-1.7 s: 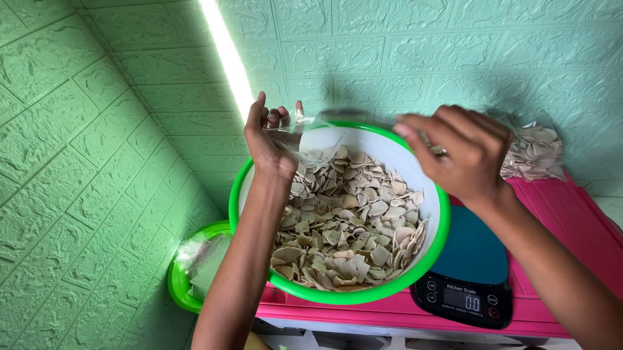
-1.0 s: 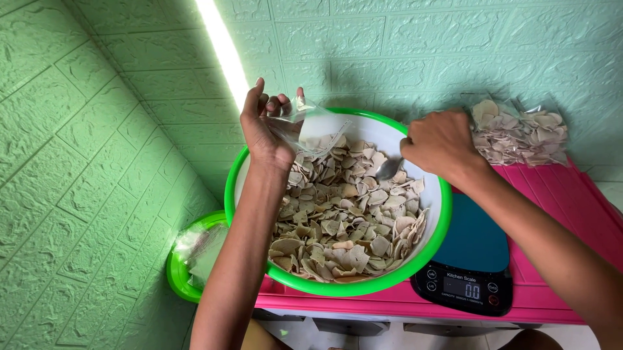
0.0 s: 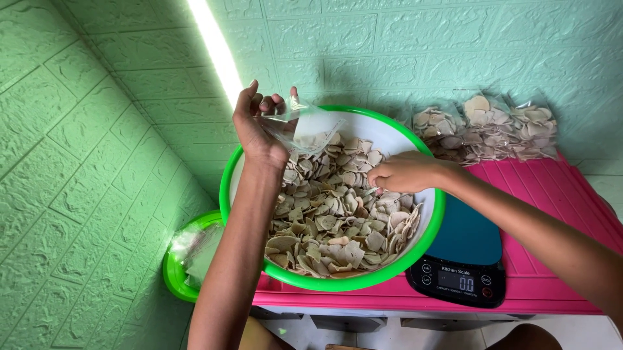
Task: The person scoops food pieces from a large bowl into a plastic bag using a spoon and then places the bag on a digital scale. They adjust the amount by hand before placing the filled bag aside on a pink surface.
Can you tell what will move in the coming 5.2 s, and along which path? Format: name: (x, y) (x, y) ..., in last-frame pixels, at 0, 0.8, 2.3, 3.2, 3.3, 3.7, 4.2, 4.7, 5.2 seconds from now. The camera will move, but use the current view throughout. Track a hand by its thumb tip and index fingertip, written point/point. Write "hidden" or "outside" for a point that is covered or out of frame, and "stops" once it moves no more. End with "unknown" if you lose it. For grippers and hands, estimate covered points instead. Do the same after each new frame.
clear plastic bag: (301, 127) (289, 123) (300, 128) (253, 120) (265, 120) (275, 121) (279, 126) stops
metal spoon: (378, 191) (364, 194) (332, 115) (385, 178) (384, 179) (366, 192) (354, 194) (337, 205) (344, 189)
left hand: (256, 83)/(256, 109) (254, 83)/(252, 99) (260, 94)/(262, 113) (218, 124)/(232, 115) (221, 119)/(235, 124) (230, 110)/(239, 116) (238, 109)/(244, 117) (238, 108)/(245, 117) (241, 109)/(247, 113)
right hand: (377, 181)/(384, 192) (362, 199)/(367, 203) (334, 125)/(350, 137) (396, 165)/(410, 171) (390, 176)/(402, 181) (375, 184)/(385, 196) (363, 188)/(373, 199) (339, 205)/(350, 214) (356, 185)/(354, 190)

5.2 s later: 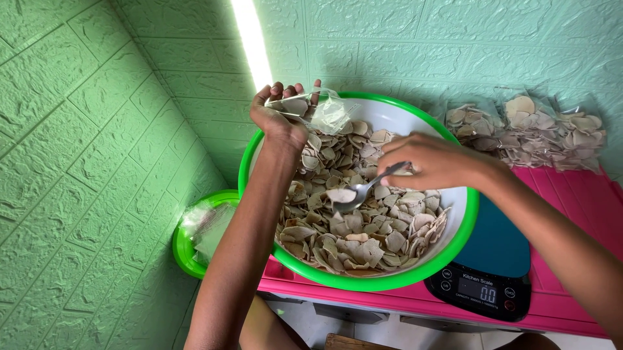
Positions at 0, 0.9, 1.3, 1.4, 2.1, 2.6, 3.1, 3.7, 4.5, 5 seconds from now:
clear plastic bag: (311, 111) (313, 110) (313, 111) (313, 110) (317, 112) (307, 105) (326, 119) (346, 102) (329, 101) (319, 104)
metal spoon: (372, 183) (370, 192) (366, 181) (374, 167) (351, 108) (399, 155) (367, 121) (367, 113) (395, 111) (422, 153)
left hand: (270, 88)/(275, 93) (271, 86)/(278, 91) (270, 87)/(278, 93) (271, 87)/(278, 92) (270, 99)/(279, 101) (269, 100)/(267, 94) (292, 104)/(290, 87) (319, 105)/(334, 81) (297, 86)/(304, 95) (294, 86)/(288, 79)
right hand: (386, 180)/(382, 185) (369, 199)/(365, 202) (374, 185)/(361, 184) (389, 174)/(377, 171) (361, 111)/(355, 120) (400, 153)/(419, 156) (378, 122)/(378, 131) (389, 112)/(386, 122) (413, 108)/(418, 126) (437, 134)/(441, 151)

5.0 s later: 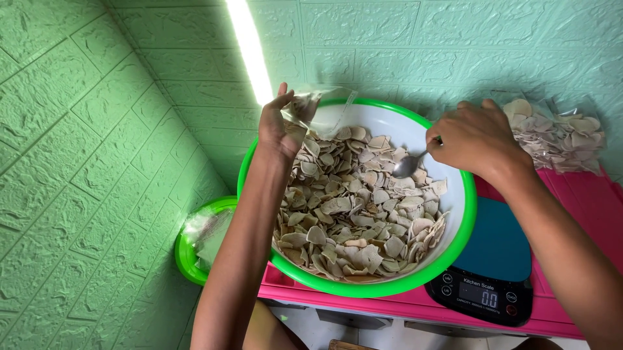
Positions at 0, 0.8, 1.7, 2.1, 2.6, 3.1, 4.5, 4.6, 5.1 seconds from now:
clear plastic bag: (317, 110) (324, 114) (330, 113) (329, 114) (331, 122) (343, 128) (315, 97) (320, 95) (326, 103)
metal spoon: (421, 157) (380, 191) (386, 189) (384, 188) (388, 128) (371, 133) (371, 156) (371, 156) (364, 177)
left hand: (292, 93)/(286, 85) (302, 96)/(307, 104) (313, 94)/(303, 87) (308, 87)/(306, 91) (321, 96)/(321, 101) (327, 102)/(327, 110) (294, 85)/(302, 98) (307, 85)/(306, 89) (315, 83)/(303, 88)
right hand: (434, 138)/(439, 154) (389, 183)/(388, 197) (388, 183)/(390, 201) (391, 178)/(389, 196) (400, 112)/(395, 131) (385, 112)/(401, 127) (380, 143)/(398, 154) (377, 147)/(396, 153) (366, 168)/(375, 174)

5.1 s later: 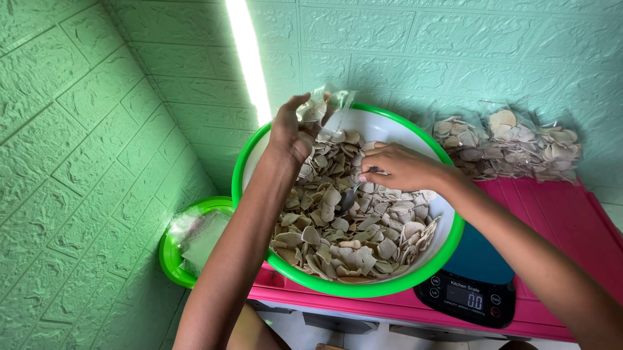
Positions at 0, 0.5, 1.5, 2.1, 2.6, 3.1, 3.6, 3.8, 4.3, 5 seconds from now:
clear plastic bag: (324, 109) (334, 119) stops
metal spoon: (359, 184) (352, 188) (358, 181) (359, 186) (345, 187) (343, 188) (344, 192) (340, 195) (337, 205) (338, 200)
left hand: (314, 89)/(301, 93) (317, 119)/(301, 93) (312, 112)/(303, 99) (313, 110)/(313, 100) (315, 110)/(316, 99) (313, 111)/(314, 97) (319, 109)/(320, 97) (319, 110)/(321, 93) (315, 109)/(316, 97) (314, 108)/(316, 97)
right hand: (362, 175)/(370, 181) (353, 183)/(363, 190) (359, 189)/(369, 185) (369, 187)/(365, 185) (354, 185)/(350, 181) (342, 189)/(341, 189) (345, 192)/(348, 191) (343, 192)/(349, 193) (334, 207)/(336, 207) (337, 207)/(338, 207)

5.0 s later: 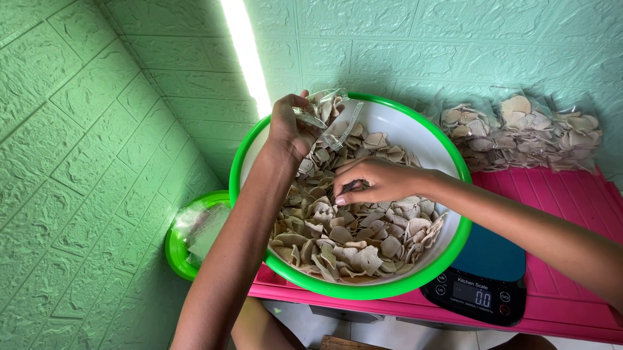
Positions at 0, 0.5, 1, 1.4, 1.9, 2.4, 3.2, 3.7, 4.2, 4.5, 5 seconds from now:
clear plastic bag: (329, 114) (326, 114) (331, 119) (334, 123) (341, 117) (335, 106) (331, 102) (314, 97) (307, 88) (316, 70) (346, 79)
metal spoon: (337, 194) (342, 186) (382, 147) (382, 114) (378, 114) (384, 133) (367, 93) (373, 133) (351, 173) stops
left hand: (311, 99)/(313, 87) (307, 100)/(310, 89) (306, 104)/(312, 93) (318, 105)/(320, 105) (311, 102)/(320, 110) (297, 107)/(305, 112) (313, 98)/(325, 107) (285, 98)/(300, 103) (291, 86)/(276, 91) (311, 72)/(280, 82) (343, 82)/(330, 75)
right hand: (335, 202)/(337, 202) (337, 191)/(343, 196) (381, 153)/(390, 162) (390, 110)/(392, 119) (385, 104)/(418, 108) (391, 119)/(415, 125) (390, 72)/(422, 89) (375, 108)/(391, 123) (315, 125)/(313, 103) (325, 94)/(326, 80) (363, 72)/(363, 78)

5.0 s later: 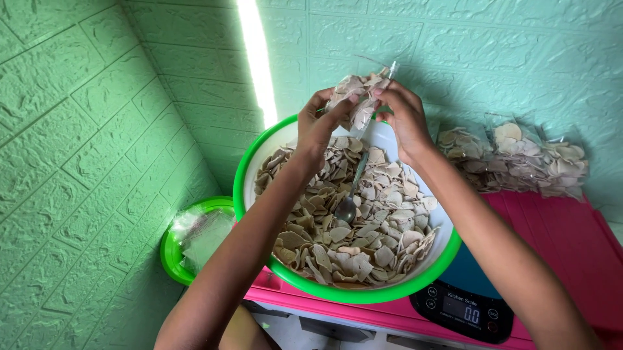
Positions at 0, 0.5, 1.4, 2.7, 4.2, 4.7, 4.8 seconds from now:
clear plastic bag: (359, 96) (361, 101) (377, 97) (359, 97) (364, 93) (365, 97) (370, 97)
left hand: (357, 99)/(344, 92) (349, 87)/(350, 90) (362, 85)/(354, 80) (362, 89)/(350, 83) (352, 85)/(361, 92) (345, 88)/(360, 91) (354, 89)/(367, 83)
right hand: (375, 91)/(375, 97) (379, 84)/(370, 93) (404, 74)/(389, 65) (376, 93)/(376, 77) (375, 98)/(386, 89) (387, 87)/(385, 80) (385, 88)/(384, 80)

